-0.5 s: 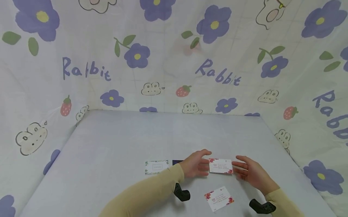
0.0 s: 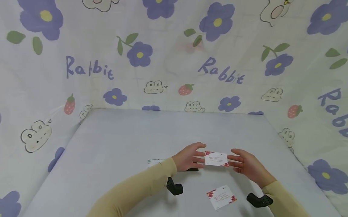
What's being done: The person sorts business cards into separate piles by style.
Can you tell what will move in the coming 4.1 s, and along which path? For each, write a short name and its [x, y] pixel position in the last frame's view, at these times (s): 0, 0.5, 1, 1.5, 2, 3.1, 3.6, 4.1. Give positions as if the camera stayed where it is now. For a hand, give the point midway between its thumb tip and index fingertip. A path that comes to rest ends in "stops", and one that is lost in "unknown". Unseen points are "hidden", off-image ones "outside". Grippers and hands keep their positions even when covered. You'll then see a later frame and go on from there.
left hand: [205, 142] [202, 146] [202, 148] [194, 142] [169, 141] [165, 143] [179, 162] [204, 179]
right hand: [230, 146] [224, 148] [223, 150] [226, 151] [236, 152] [248, 156] [247, 162] [235, 170]

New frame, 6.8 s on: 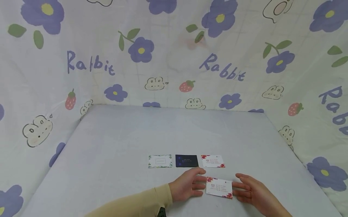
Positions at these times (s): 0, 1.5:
white business card with red flowers: [219, 187] [214, 161]
left hand: [205, 166] [205, 143]
right hand: [234, 169] [221, 146]

